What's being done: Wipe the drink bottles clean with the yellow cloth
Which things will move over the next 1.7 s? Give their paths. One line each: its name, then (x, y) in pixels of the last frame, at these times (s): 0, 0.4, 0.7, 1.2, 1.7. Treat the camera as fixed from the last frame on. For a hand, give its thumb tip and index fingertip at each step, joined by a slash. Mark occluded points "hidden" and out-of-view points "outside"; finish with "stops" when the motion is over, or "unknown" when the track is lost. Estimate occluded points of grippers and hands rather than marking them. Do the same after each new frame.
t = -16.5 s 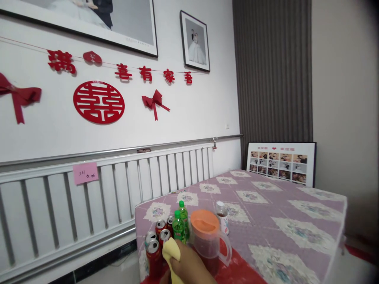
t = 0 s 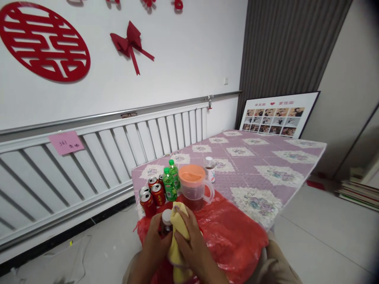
yellow cloth: (179, 235) (182, 239) (188, 242) (181, 234) (187, 244)
white-capped bottle of brown drink: (168, 227) (168, 229) (170, 235) (168, 230) (169, 233)
left hand: (173, 228)/(171, 215) (171, 233)/(171, 214) (167, 240)/(172, 215) (170, 235)/(169, 215) (170, 235)/(169, 218)
right hand: (176, 231)/(175, 209) (175, 214)/(169, 203) (175, 215)/(171, 214) (176, 213)/(174, 201) (176, 218)/(174, 221)

